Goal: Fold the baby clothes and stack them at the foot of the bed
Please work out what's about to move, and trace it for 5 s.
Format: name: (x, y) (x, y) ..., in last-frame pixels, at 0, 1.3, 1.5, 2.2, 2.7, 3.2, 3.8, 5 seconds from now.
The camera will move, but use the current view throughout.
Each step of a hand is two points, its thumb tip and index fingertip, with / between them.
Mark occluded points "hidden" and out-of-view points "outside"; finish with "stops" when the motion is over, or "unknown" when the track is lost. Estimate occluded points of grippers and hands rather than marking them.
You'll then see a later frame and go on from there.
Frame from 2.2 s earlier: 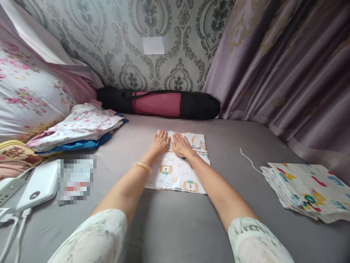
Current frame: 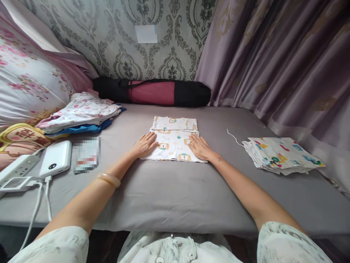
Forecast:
white lion-print baby garment: (174, 140) (175, 140) (174, 139) (176, 136) (177, 132) (177, 130) stops
left hand: (157, 143)/(157, 135) (146, 157)/(155, 158) (149, 154)/(157, 153) (148, 146)/(153, 146) (153, 125)/(154, 126) (154, 119)/(156, 119) (156, 116)/(157, 117) (171, 121)/(170, 118)
right hand: (188, 144)/(189, 136) (205, 158)/(198, 158) (203, 157)/(196, 157) (209, 152)/(200, 152) (203, 129)/(202, 129) (200, 120)/(199, 119) (199, 118)/(199, 119) (185, 120)/(183, 118)

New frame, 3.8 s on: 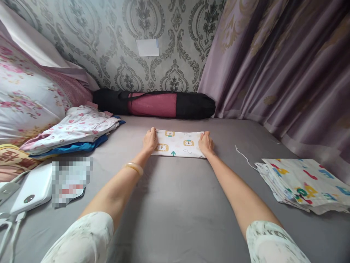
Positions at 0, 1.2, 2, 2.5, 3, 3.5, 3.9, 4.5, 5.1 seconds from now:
left hand: (156, 132)/(156, 132) (172, 137)/(171, 134) (173, 142)/(171, 135) (166, 141)/(160, 135) (161, 142)/(157, 136) (167, 141)/(165, 136) (167, 141)/(165, 136) (172, 143)/(170, 136) (176, 144)/(176, 138)
right hand: (203, 134)/(203, 134) (187, 136)/(185, 133) (176, 142)/(175, 136) (189, 143)/(192, 137) (193, 144)/(197, 138) (187, 142)/(190, 136) (187, 142)/(190, 136) (182, 142)/(184, 136) (179, 142)/(179, 136)

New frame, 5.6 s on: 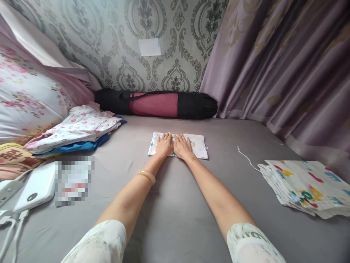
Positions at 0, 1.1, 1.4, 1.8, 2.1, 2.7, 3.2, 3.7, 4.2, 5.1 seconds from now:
left hand: (171, 141)/(172, 135) (155, 142)/(156, 136) (153, 141)/(155, 136) (150, 141)/(154, 135) (150, 141)/(152, 135) (147, 136)/(151, 134) (155, 140)/(157, 135) (162, 146)/(162, 140) (162, 146)/(162, 140) unknown
right hand: (175, 141)/(175, 135) (169, 141)/(171, 135) (163, 140)/(166, 134) (162, 140)/(165, 135) (155, 138)/(158, 133) (150, 141)/(152, 134) (163, 136)/(163, 129) (164, 142)/(165, 136) (171, 142)/(173, 135) (181, 141)/(183, 135)

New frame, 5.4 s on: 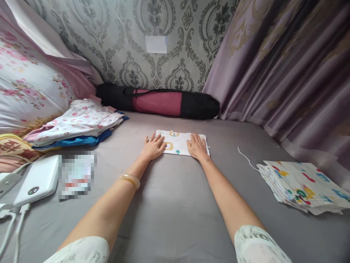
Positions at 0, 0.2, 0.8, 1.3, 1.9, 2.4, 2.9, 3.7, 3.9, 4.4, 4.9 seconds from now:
white lion-print baby garment: (180, 142) (180, 143) (180, 144) (181, 144) (181, 144) (183, 137) (185, 146) (183, 160) stops
left hand: (165, 144)/(165, 138) (165, 144)/(165, 138) (167, 142)/(165, 140) (164, 134)/(164, 133) (164, 134)/(165, 132) (165, 124)/(165, 124) (158, 140)/(165, 139) (158, 165)/(162, 164) (171, 155)/(174, 150) (176, 155)/(175, 149) (170, 154)/(165, 148)
right hand: (189, 141)/(192, 135) (189, 141)/(192, 135) (194, 141)/(197, 136) (199, 137)/(197, 136) (198, 137)/(197, 135) (207, 130)/(203, 128) (214, 150)/(207, 148) (209, 170)/(202, 170) (192, 158)/(186, 152) (179, 156)/(179, 148) (194, 154)/(195, 148)

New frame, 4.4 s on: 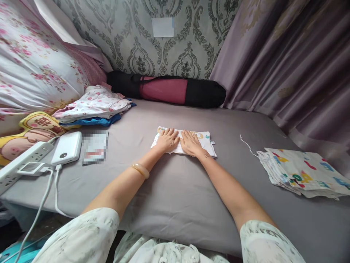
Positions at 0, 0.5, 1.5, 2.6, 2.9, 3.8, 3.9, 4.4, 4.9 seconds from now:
left hand: (179, 138)/(178, 133) (173, 136)/(168, 132) (172, 136)/(170, 131) (179, 139)/(176, 135) (182, 140)/(183, 136) (174, 140)/(176, 134) (168, 137)/(170, 131) (158, 134)/(160, 129) (155, 135)/(159, 130)
right hand: (181, 139)/(182, 132) (195, 139)/(198, 133) (194, 137)/(197, 131) (189, 139)/(191, 133) (186, 140)/(186, 133) (180, 138)/(182, 133) (177, 136)/(180, 130) (170, 136)/(174, 131) (164, 136)/(167, 130)

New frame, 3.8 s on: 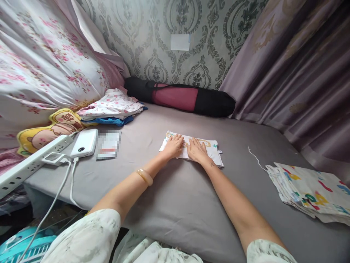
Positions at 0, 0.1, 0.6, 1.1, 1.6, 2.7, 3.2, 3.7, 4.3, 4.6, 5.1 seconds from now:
left hand: (181, 145)/(184, 140) (176, 141)/(178, 137) (167, 138)/(169, 134) (164, 139)/(168, 134) (160, 136)/(163, 132) (174, 147)/(177, 142) (175, 148)/(177, 142) (174, 148)/(177, 142) (175, 148)/(177, 142) (175, 148)/(177, 142) (181, 150)/(182, 142)
right hand: (188, 144)/(189, 139) (185, 142)/(187, 137) (178, 141)/(182, 136) (172, 140)/(175, 135) (164, 139)/(167, 133) (184, 141)/(184, 136) (191, 146)/(191, 140) (200, 148)/(199, 142) (210, 148)/(212, 142) (209, 149)/(212, 143) (187, 165)/(185, 153)

